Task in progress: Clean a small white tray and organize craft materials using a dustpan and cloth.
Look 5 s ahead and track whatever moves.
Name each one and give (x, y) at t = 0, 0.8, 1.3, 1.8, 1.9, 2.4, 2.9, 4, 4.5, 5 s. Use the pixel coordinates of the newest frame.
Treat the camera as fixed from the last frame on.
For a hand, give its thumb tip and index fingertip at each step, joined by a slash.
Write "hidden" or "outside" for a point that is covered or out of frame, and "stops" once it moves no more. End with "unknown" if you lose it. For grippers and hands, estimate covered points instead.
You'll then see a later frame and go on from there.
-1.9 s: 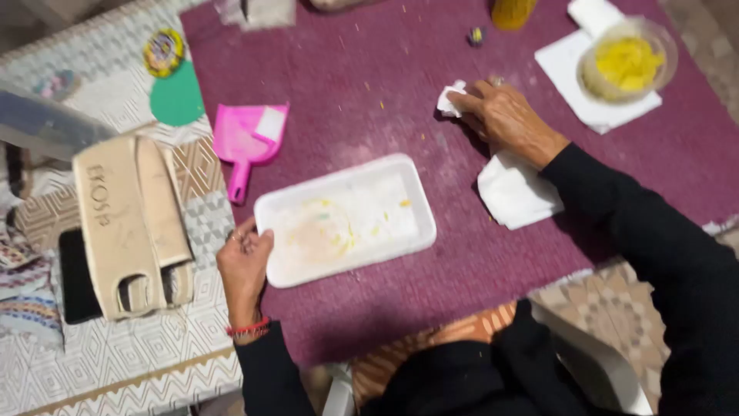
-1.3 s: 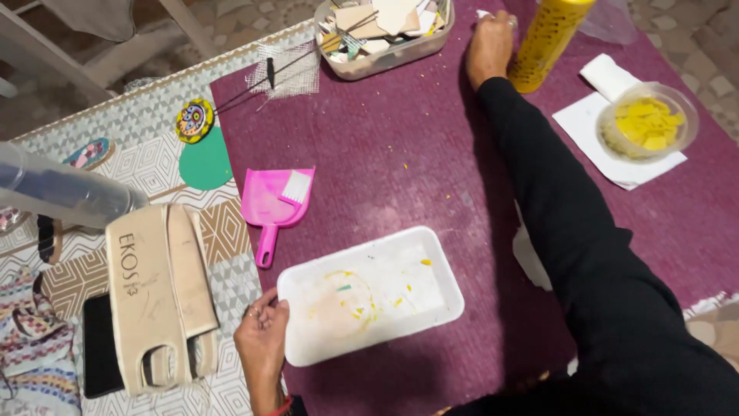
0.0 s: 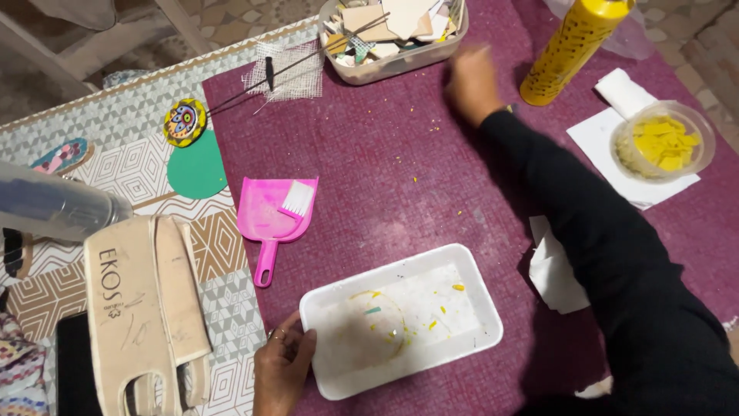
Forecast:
small pink dustpan: (276, 211) (276, 211) (276, 211) (276, 211) (276, 211) (276, 211) (284, 209) (318, 201) (341, 184) (345, 185)
small pink brush with white bristles: (294, 205) (294, 205) (294, 205) (294, 205) (294, 205) (294, 205) (294, 205) (335, 202) (358, 96) (346, 143)
crumpled white tissue: (446, 58) (389, 75) (349, 133) (326, 145) (326, 135) (322, 148) (290, 158) (405, 95) stops
left hand: (311, 336)/(301, 312) (308, 332)/(299, 303) (311, 329)/(301, 298) (315, 333)/(304, 300) (322, 335)/(312, 299) (265, 282)/(243, 271) (301, 248)/(263, 229) (305, 239)/(293, 221) (325, 213)/(311, 195) (326, 216)/(319, 205)
right hand: (464, 76)/(457, 70) (408, 89)/(398, 82) (356, 133)/(347, 132) (349, 134)/(330, 146) (334, 135)/(327, 134) (333, 145)/(327, 151) (302, 155)/(291, 166) (351, 214)/(338, 195) (362, 104)/(356, 97) (343, 156)/(334, 148)

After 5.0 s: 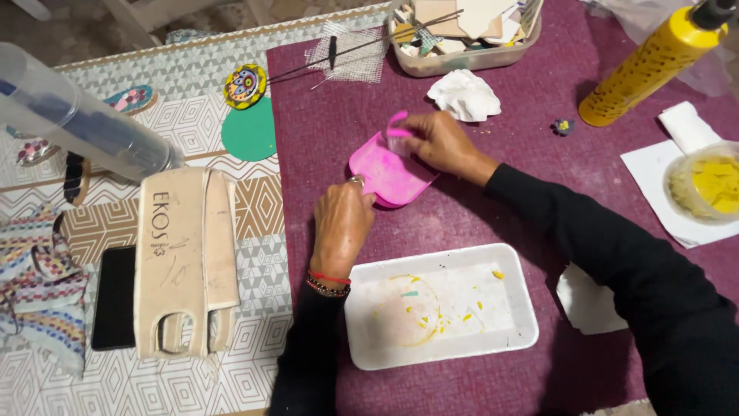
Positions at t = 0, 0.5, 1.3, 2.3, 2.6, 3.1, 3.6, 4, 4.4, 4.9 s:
small pink dustpan: (390, 172) (387, 178) (403, 168) (425, 175) (423, 175) (422, 187) (420, 189) (419, 186) stops
small pink brush with white bristles: (398, 132) (403, 92) (541, 32) (450, 126) (441, 138) (495, 99) (496, 123) (508, 83) (499, 96) (490, 64)
crumpled white tissue: (464, 96) (464, 96) (510, 54) (526, 68) stops
left hand: (370, 198)/(363, 187) (374, 202)/(366, 208) (371, 196)/(359, 162) (392, 199)/(384, 171) (393, 200)/(384, 172) (389, 206)/(384, 179) stops
right hand: (394, 143)/(386, 135) (404, 100)/(395, 86) (504, 60)/(540, 39) (451, 131)/(451, 135) (450, 157)/(448, 155) (484, 125)/(494, 124) (493, 146)/(502, 142) (513, 111)/(515, 107) (481, 113)/(496, 115) (488, 87)/(491, 82)

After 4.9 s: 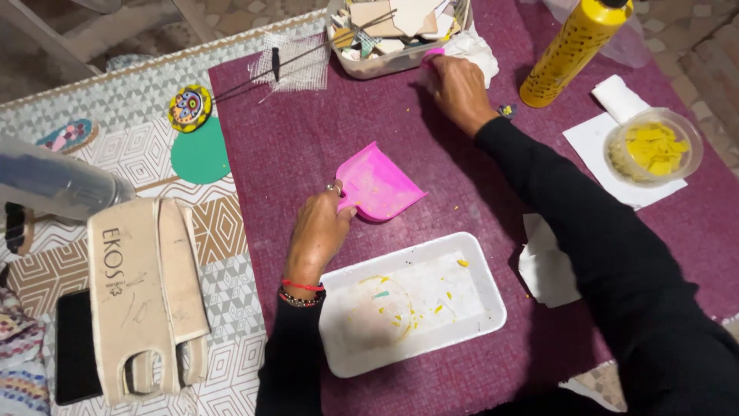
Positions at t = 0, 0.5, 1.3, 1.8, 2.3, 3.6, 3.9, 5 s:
small pink dustpan: (378, 185) (378, 186) (387, 197) (405, 207) (409, 208) (320, 177) (322, 180) (315, 206)
small pink brush with white bristles: (432, 60) (409, 82) (477, 76) (499, 143) (482, 146) (366, 79) (351, 76) (306, 116)
left hand: (352, 209)/(341, 185) (354, 211)/(342, 188) (355, 219)/(353, 189) (371, 225)/(374, 190) (375, 227)/(379, 193) (307, 213)/(283, 189) (310, 215)/(287, 192) (302, 242)/(278, 221)
right hand: (434, 82)/(436, 78) (413, 106)/(411, 99) (482, 105)/(483, 98) (493, 163)/(509, 156) (474, 165)/(493, 173) (364, 77)/(378, 84) (357, 77)/(358, 76) (303, 124)/(315, 125)

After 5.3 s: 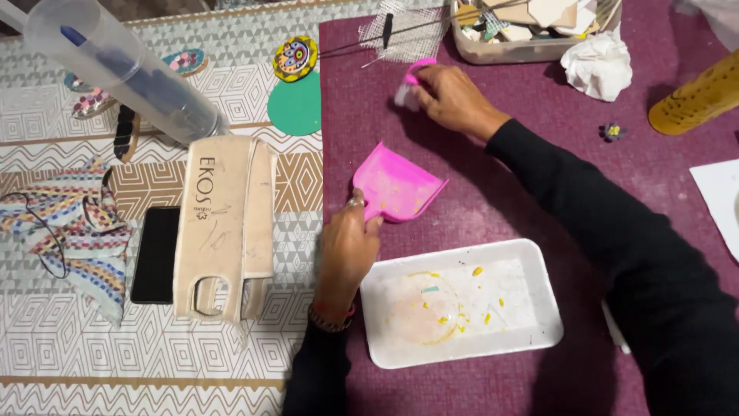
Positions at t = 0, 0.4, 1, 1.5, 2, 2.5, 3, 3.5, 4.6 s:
white foam tray: (461, 303) (461, 303) (461, 303) (461, 303) (461, 303) (461, 303) (461, 303) (468, 311) (404, 131)
small pink dustpan: (396, 185) (370, 211) (359, 214) (361, 212) (378, 216) (383, 215) (409, 247) (464, 312) (392, 278)
small pink brush with white bristles: (412, 81) (376, 174) (321, 100) (347, 103) (430, 78) (426, 131) (535, 182) (597, 287) (495, 107)
left hand: (378, 218)/(355, 191) (354, 251)/(333, 227) (353, 251)/(325, 232) (354, 253)/(330, 233) (353, 255)/(340, 222) (356, 252)/(342, 218) (361, 291)/(360, 243) (399, 335)/(448, 295) (366, 333)/(340, 292)
right hand: (416, 89)/(424, 95) (379, 180)/(384, 183) (318, 108)/(316, 110) (343, 113)/(344, 111) (436, 107)/(442, 86) (427, 153)/(430, 150) (529, 192)/(527, 186) (547, 337)/(597, 302) (474, 130)/(491, 110)

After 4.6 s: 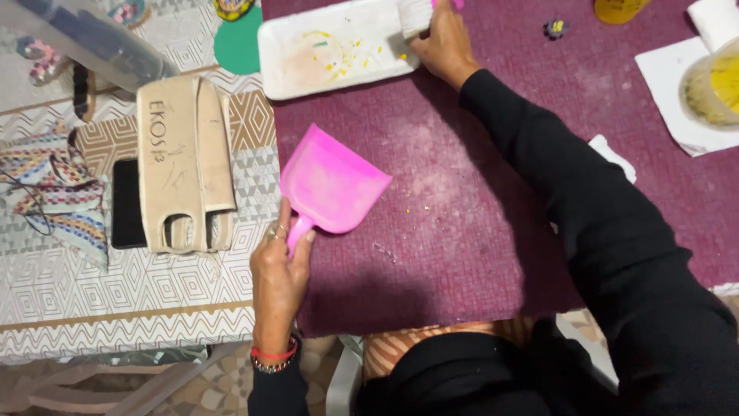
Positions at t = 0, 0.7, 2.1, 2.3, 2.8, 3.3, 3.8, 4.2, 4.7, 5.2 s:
small pink dustpan: (331, 183) (378, 244) (382, 250) (379, 251) (371, 262) (395, 266) (396, 267) (397, 268) (397, 268) (415, 195)
small pink brush with white bristles: (430, 9) (442, 169) (390, 158) (391, 194) (383, 227) (460, 191) (495, 179) (505, 169) (450, 179) (494, 47)
left hand: (311, 234)/(282, 199) (358, 282)/(341, 251) (362, 293)/(340, 266) (360, 294)/(339, 263) (345, 296)/(329, 263) (362, 296)/(351, 263) (364, 303)/(352, 266) (364, 303)/(351, 267) (364, 303)/(352, 266) (389, 230)/(372, 202)
right hand: (413, 38)/(427, 14) (442, 178)/(449, 183) (384, 170)/(387, 168) (383, 208)/(378, 205) (379, 239)/(376, 231) (451, 204)/(445, 202) (492, 192)/(488, 184) (484, 182)/(490, 175) (436, 193)/(432, 185) (481, 68)/(483, 64)

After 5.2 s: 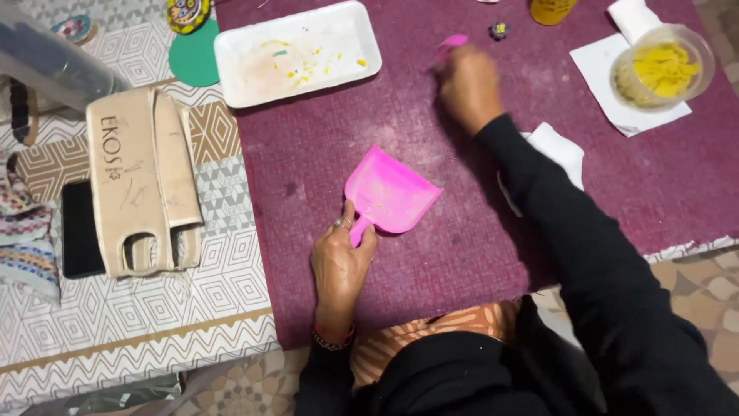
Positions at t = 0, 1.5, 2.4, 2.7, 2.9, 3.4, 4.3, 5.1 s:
small pink dustpan: (390, 192) (417, 229) (267, 54) (254, 28) (260, 26) (259, 10) (475, 247) (494, 243)
small pink brush with white bristles: (450, 49) (455, 152) (439, 153) (433, 157) (434, 158) (529, 122) (507, 16) (610, 148)
stack of folded white napkins: (554, 156) (554, 156) (554, 156) (554, 156) (554, 156) (539, 179) (487, 58) (493, 62)
left hand: (368, 228)/(349, 202) (387, 265)/(371, 232) (254, 106)/(226, 73) (240, 66)/(230, 44) (229, 67)/(235, 9) (243, 63)/(231, 48) (436, 284)/(430, 251) (466, 285)/(451, 252)
right hand: (441, 68)/(442, 65) (453, 158)/(454, 168) (433, 160)/(430, 155) (432, 163)/(426, 157) (436, 164)/(429, 154) (520, 136)/(525, 126) (507, 31)/(491, 21) (597, 159)/(602, 147)

